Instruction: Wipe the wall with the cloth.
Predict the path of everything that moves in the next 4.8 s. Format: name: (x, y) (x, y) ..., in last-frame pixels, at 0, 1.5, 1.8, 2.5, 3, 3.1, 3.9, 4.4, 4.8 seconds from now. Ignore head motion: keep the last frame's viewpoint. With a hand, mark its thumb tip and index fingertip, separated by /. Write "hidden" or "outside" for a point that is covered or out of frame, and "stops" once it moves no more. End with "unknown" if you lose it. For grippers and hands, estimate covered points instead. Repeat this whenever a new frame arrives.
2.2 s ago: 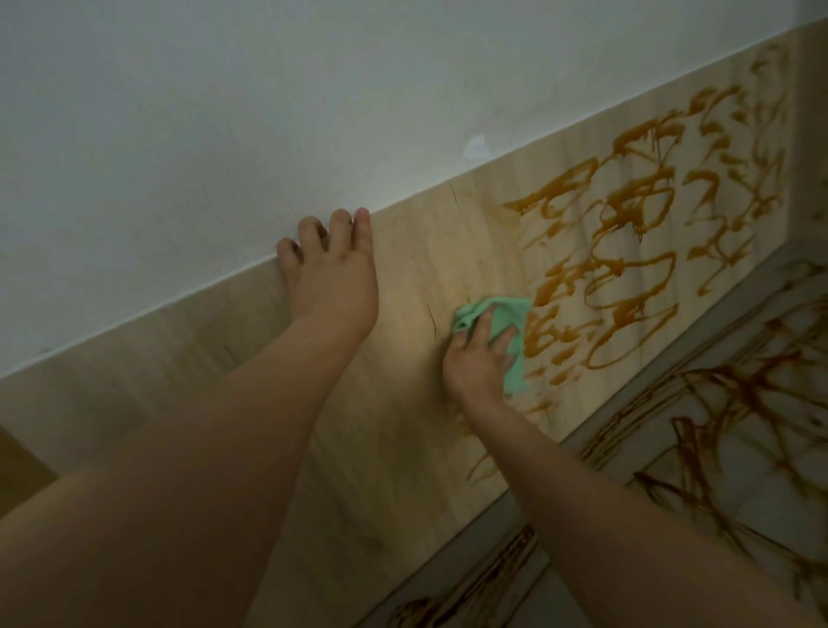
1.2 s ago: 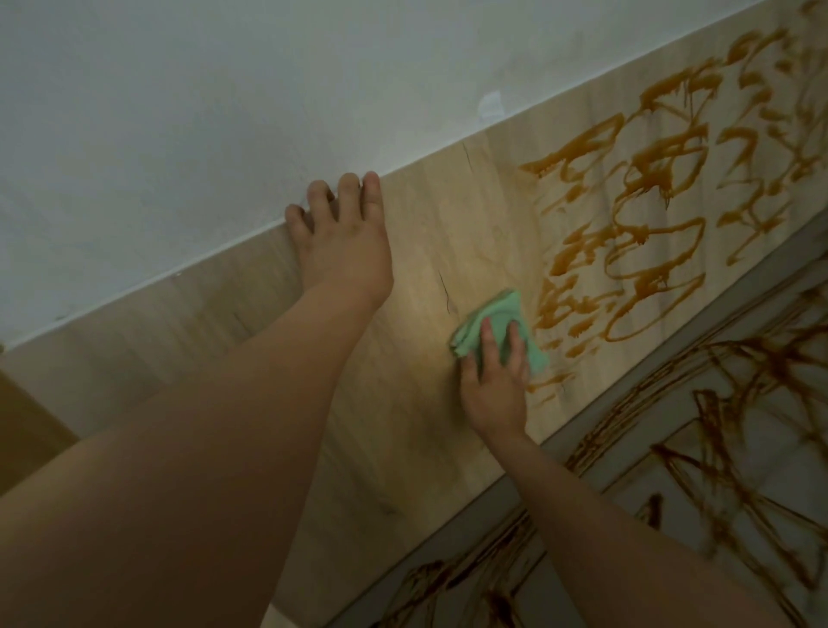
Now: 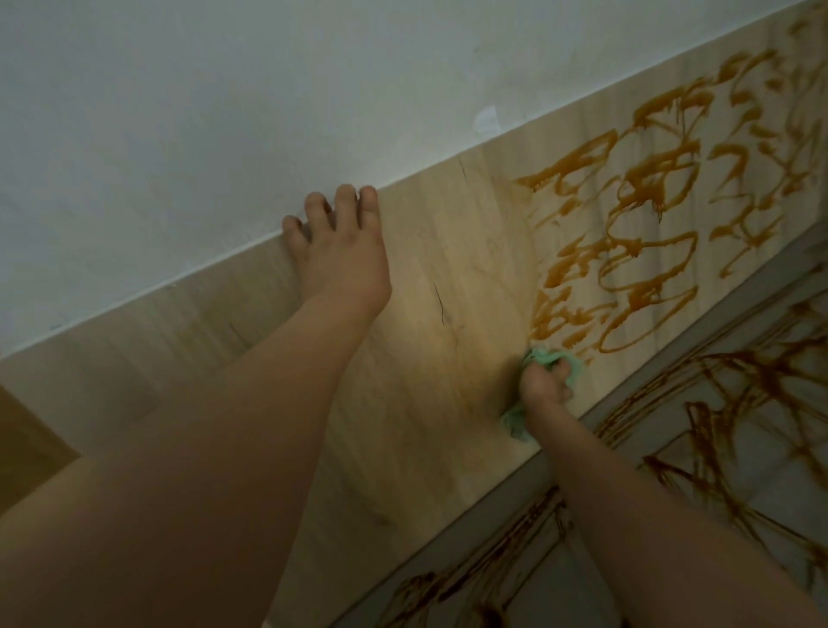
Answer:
green cloth: (546, 378) (555, 246) (528, 368) (476, 330) (526, 82) (535, 29) outside (733, 56) (675, 124)
left hand: (360, 268)/(362, 192) (364, 269)/(362, 190) (363, 267)/(361, 190) (362, 254)/(358, 185) outside/(514, 77) outside/(558, 34) outside (731, 27)/(730, 28) (672, 53)/(666, 72)
right hand: (538, 363)/(564, 365) (522, 249)/(545, 228) (512, 359)/(530, 344) (502, 301)/(472, 312) (486, 71)/(487, 127) (513, 34)/(498, 77) outside (761, 66)/(678, 116) (715, 97)/(648, 119)

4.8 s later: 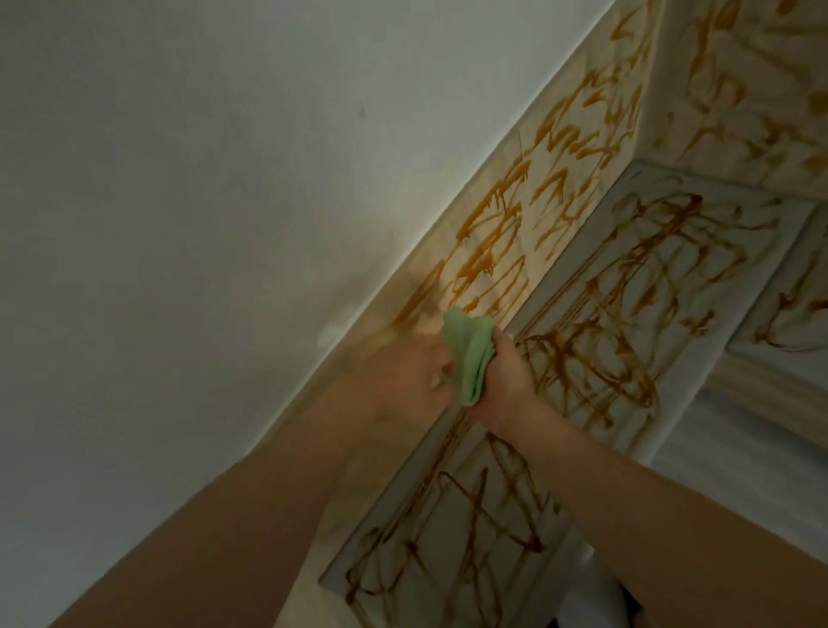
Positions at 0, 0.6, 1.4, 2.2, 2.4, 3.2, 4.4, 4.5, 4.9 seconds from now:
green cloth: (468, 354) (411, 334) (441, 290) (476, 348) (472, 365) (455, 384) (493, 293) (487, 266) (492, 281)
left hand: (448, 384)/(449, 377) (389, 284)/(391, 281) (435, 259)/(439, 216) (438, 269)/(453, 225) (440, 270)/(453, 227) (440, 269)/(454, 226) (441, 266)/(456, 222) stops
right hand: (495, 329)/(453, 332) (377, 361)/(390, 343) (413, 308)/(437, 286) (468, 349)/(470, 352) (467, 364)/(461, 370) (445, 387)/(446, 390) (482, 301)/(515, 288) (470, 282)/(511, 261) (484, 284)/(499, 283)

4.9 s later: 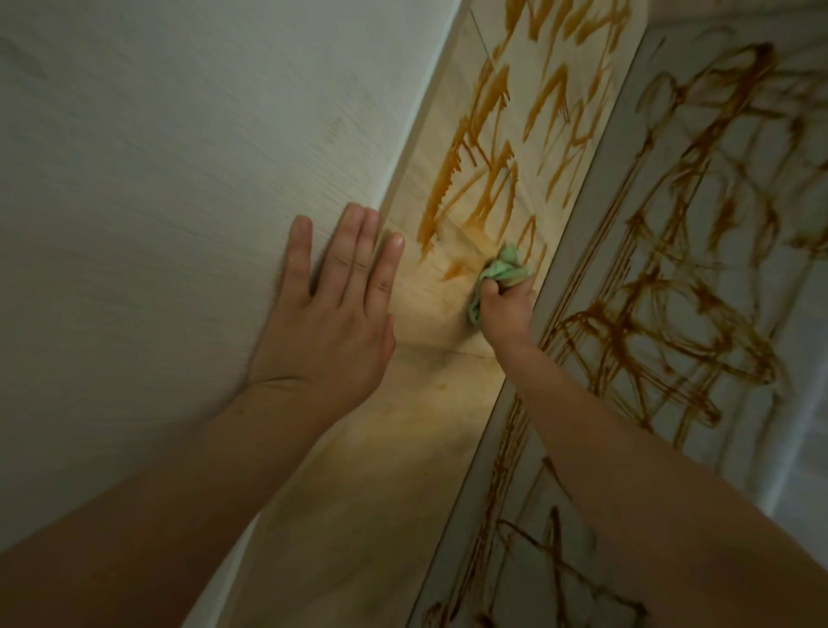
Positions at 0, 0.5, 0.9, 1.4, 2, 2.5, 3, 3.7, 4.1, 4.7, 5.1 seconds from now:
green cloth: (498, 274) (460, 234) (460, 166) (435, 172) (444, 263) (492, 158) (502, 136) (528, 227) (545, 263) (504, 202) (526, 310)
left hand: (398, 307)/(397, 221) (395, 305)/(398, 224) (390, 301)/(392, 223) (394, 304)/(395, 227) (382, 303)/(388, 224) (388, 307)/(390, 229) (429, 264)/(420, 175) (481, 140)/(466, 29) (485, 141)/(468, 30) (482, 133)/(469, 16) (483, 139)/(469, 30)
right hand: (487, 284)/(509, 273) (450, 264)/(462, 224) (454, 198)/(467, 155) (443, 201)/(436, 161) (447, 280)/(445, 244) (476, 176)/(501, 136) (487, 164)/(504, 126) (511, 239)/(527, 219) (536, 268)/(541, 259) (486, 255)/(511, 205) (518, 300)/(519, 302)

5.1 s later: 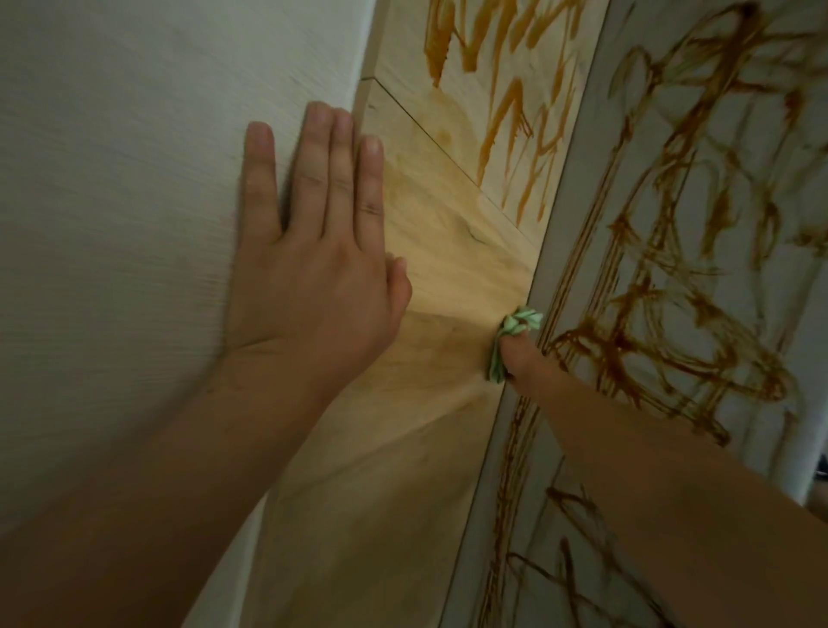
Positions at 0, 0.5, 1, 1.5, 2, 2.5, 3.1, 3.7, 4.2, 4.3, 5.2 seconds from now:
green cloth: (512, 333) (527, 215) (504, 150) (494, 56) (490, 104) (530, 337) hidden hidden hidden hidden hidden
left hand: (414, 242)/(370, 116) (412, 238)/(367, 111) (407, 234)/(361, 104) (403, 232)/(356, 107) (395, 240)/(351, 113) (431, 351)/(458, 331) unknown
right hand: (501, 326)/(505, 322) (521, 224)/(529, 209) (488, 172)/(510, 128) (484, 80)/(501, 42) (522, 128)/(497, 107) (554, 300)/(492, 317) unknown

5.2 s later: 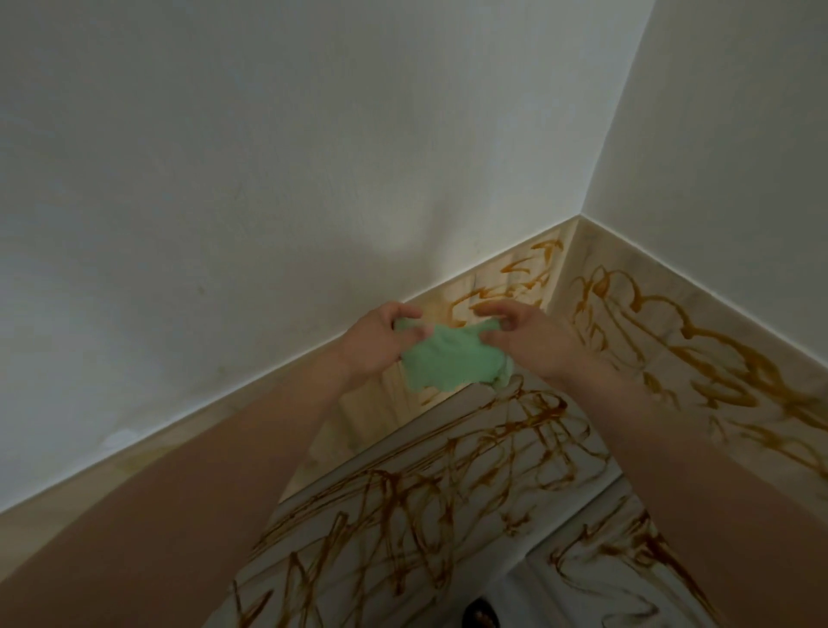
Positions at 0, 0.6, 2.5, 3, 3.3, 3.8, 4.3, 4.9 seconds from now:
green cloth: (453, 355) (437, 345) (457, 303) (434, 343) (453, 367) (429, 402) (477, 372) (499, 283)
left hand: (426, 328)/(420, 313) (400, 303)/(404, 310) (452, 283)/(477, 262) (459, 300)/(478, 268) unknown
right hand: (481, 333)/(476, 307) (484, 359)/(500, 350) (444, 303)/(464, 298) (418, 351)/(425, 350) (455, 363)/(455, 369) (439, 397)/(424, 409) (487, 370)/(478, 379) (486, 288)/(505, 282)

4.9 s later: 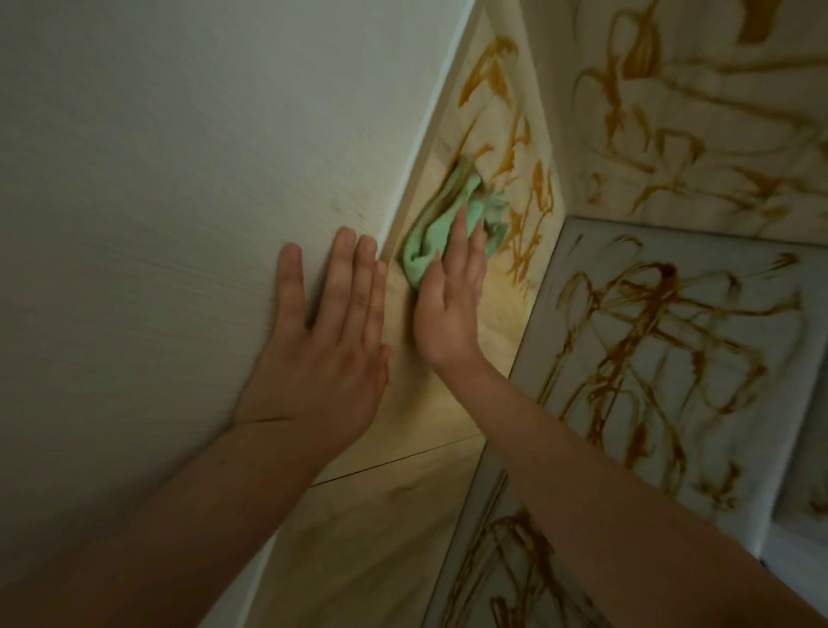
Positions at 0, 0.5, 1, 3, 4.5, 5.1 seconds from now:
green cloth: (453, 223) (462, 168) (490, 59) (551, 190) (517, 209) (503, 251)
left hand: (396, 336)/(377, 247) (390, 335)/(371, 247) (393, 333)/(374, 245) (479, 140)/(449, 46) (483, 150)/(457, 55) (471, 153)/(448, 66)
right hand: (439, 253)/(463, 208) (445, 196)/(469, 147) (481, 78)/(505, 44) (558, 175)/(551, 201) (518, 221)/(529, 214) (499, 224)/(512, 236)

